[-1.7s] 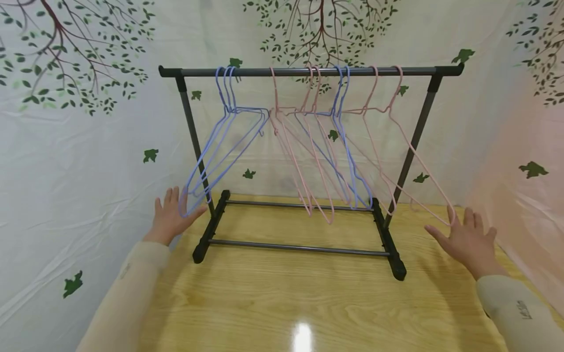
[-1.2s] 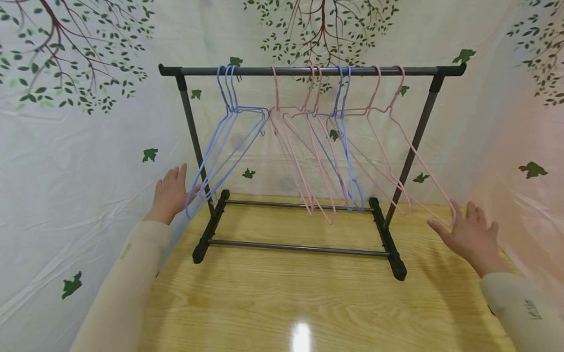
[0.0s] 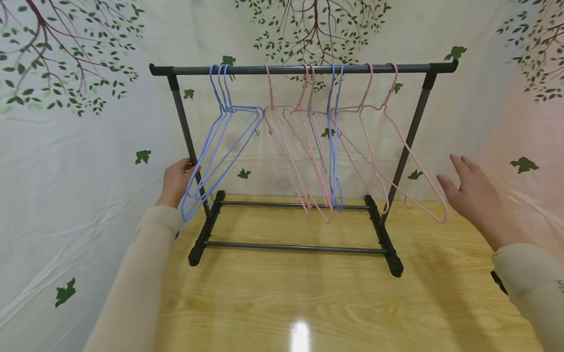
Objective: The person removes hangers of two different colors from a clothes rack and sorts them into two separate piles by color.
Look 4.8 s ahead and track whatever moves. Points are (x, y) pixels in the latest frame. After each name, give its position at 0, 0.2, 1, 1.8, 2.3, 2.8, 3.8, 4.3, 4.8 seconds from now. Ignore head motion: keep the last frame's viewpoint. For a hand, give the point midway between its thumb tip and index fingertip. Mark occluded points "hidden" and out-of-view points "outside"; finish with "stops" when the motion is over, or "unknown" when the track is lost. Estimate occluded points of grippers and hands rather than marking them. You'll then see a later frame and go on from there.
pink wire hanger: (390, 154) (390, 154) (390, 154) (390, 154) (399, 148) (412, 151) (467, 176) (495, 179) (523, 181)
right hand: (446, 164) (447, 153) (420, 145) (413, 158) (424, 155) (443, 166) (506, 226) unknown

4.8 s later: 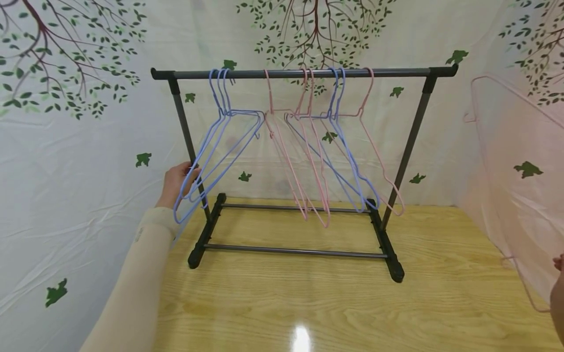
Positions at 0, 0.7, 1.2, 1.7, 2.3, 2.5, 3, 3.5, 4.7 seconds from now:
pink wire hanger: (527, 186) (468, 248) (454, 265) (449, 264) (439, 261) stops
right hand: (563, 251) (486, 264) (489, 284) unknown

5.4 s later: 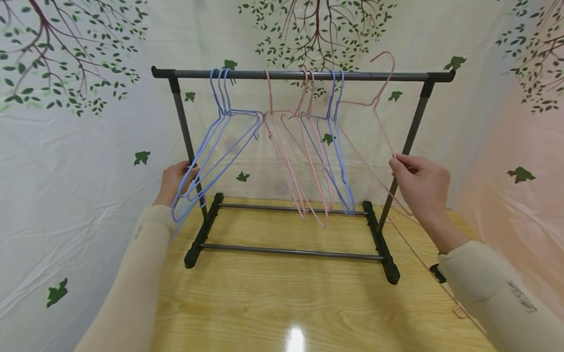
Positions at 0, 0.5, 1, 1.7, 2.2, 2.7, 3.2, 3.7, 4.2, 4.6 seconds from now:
pink wire hanger: (376, 153) (394, 152) (413, 158) (473, 159) (538, 158) (499, 221) (453, 255) (452, 265) stops
right hand: (392, 157) (415, 164) (444, 185) (511, 207) outside (517, 240) (475, 263) (477, 273) (470, 287) (472, 289)

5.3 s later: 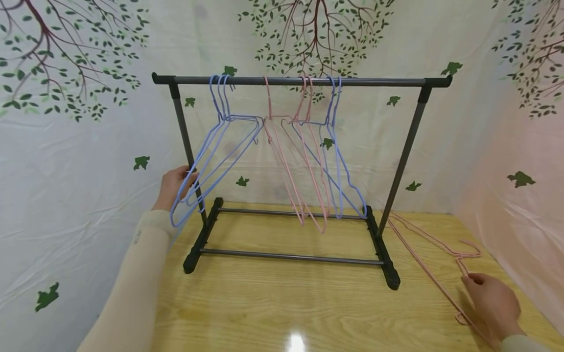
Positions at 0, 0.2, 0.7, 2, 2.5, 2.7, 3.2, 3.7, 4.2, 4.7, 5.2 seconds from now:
pink wire hanger: (446, 273) (458, 261) stops
pink wire hanger: (301, 167) (301, 167) (301, 167) (301, 167) (301, 167) (311, 151) (312, 152) (316, 152) (313, 151) (314, 158) (314, 163)
right hand: (466, 276) (463, 265) (464, 226) (332, 152) (288, 163) (289, 166) (297, 160) (305, 160) (303, 158) (312, 149) (321, 158)

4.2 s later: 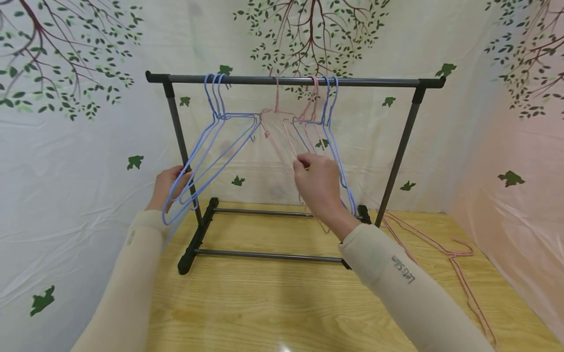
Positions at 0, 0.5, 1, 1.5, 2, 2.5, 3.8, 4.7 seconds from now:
pink wire hanger: (317, 144) (317, 144) (317, 144) (317, 144) (317, 144) (317, 144) (327, 157) (341, 150)
pink wire hanger: (301, 152) (302, 159) (305, 163) (310, 162) stops
right hand: (294, 158) (303, 150) (313, 159) (316, 157) (316, 161) (320, 159) (340, 155) (350, 149)

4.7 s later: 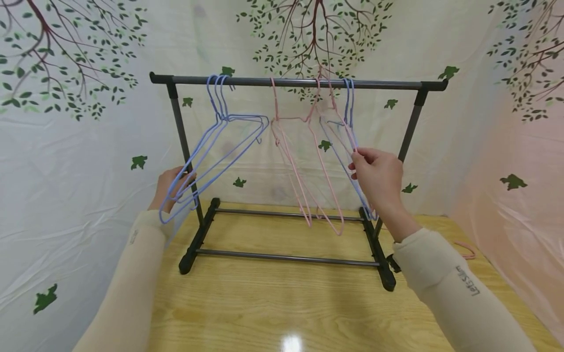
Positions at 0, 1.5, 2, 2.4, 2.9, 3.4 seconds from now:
pink wire hanger: (344, 152) (385, 171) (441, 173) (483, 178) (515, 202) (453, 259)
right hand: (353, 151) (411, 207) (461, 215) (492, 210) (516, 225) (465, 259)

